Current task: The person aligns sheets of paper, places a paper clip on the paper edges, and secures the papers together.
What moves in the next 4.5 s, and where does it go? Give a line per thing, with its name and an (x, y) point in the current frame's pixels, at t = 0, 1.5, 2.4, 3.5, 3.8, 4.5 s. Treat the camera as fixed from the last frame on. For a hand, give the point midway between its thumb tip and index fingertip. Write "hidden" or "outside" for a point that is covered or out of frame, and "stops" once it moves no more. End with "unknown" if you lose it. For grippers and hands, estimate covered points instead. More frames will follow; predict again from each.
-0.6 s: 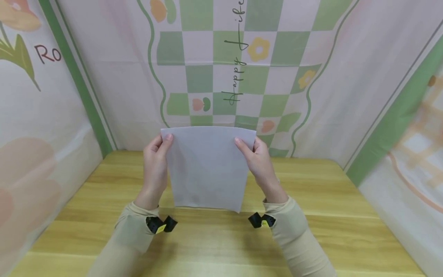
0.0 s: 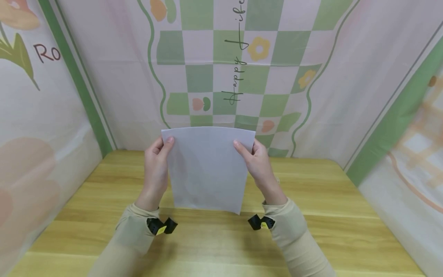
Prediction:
left hand: (183, 137) (185, 144) (183, 142) (174, 134) stops

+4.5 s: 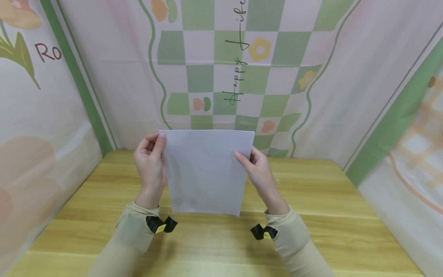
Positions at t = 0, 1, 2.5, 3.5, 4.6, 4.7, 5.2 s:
right hand: (245, 149) (252, 161) (260, 164) (267, 169) (275, 172) (277, 173) (280, 176)

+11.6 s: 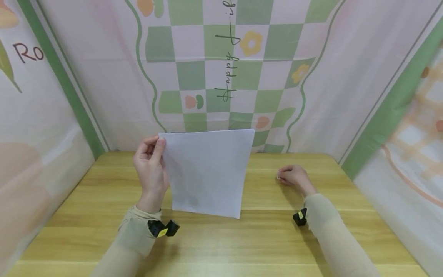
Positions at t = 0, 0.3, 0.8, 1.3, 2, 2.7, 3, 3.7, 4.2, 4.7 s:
small white paper clip: (278, 178) (277, 178) (274, 176) (271, 173) (267, 168) (266, 165) (264, 163) (263, 160) (261, 158) (256, 156)
right hand: (287, 174) (286, 172) (283, 170) (280, 168) (277, 165) (275, 161) (273, 159) (272, 156) (270, 154) (265, 153)

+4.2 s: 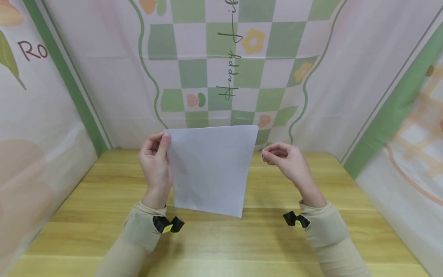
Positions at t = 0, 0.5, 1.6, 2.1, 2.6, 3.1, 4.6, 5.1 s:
small white paper clip: (262, 157) (257, 155) (245, 152) (239, 148) (229, 144) (221, 139) (204, 126) (200, 123)
right hand: (272, 153) (267, 151) (255, 149) (250, 145) (238, 140) (232, 137) (214, 123) (210, 119)

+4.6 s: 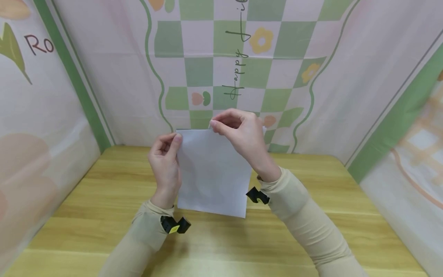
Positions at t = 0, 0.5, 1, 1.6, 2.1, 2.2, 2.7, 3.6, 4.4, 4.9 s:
small white paper clip: (210, 125) (207, 123) (202, 123) (199, 125) (198, 126) (198, 126) (197, 128) (196, 129) stops
right hand: (221, 123) (217, 119) (213, 119) (210, 121) (208, 122) (208, 122) (208, 124) (207, 125) stops

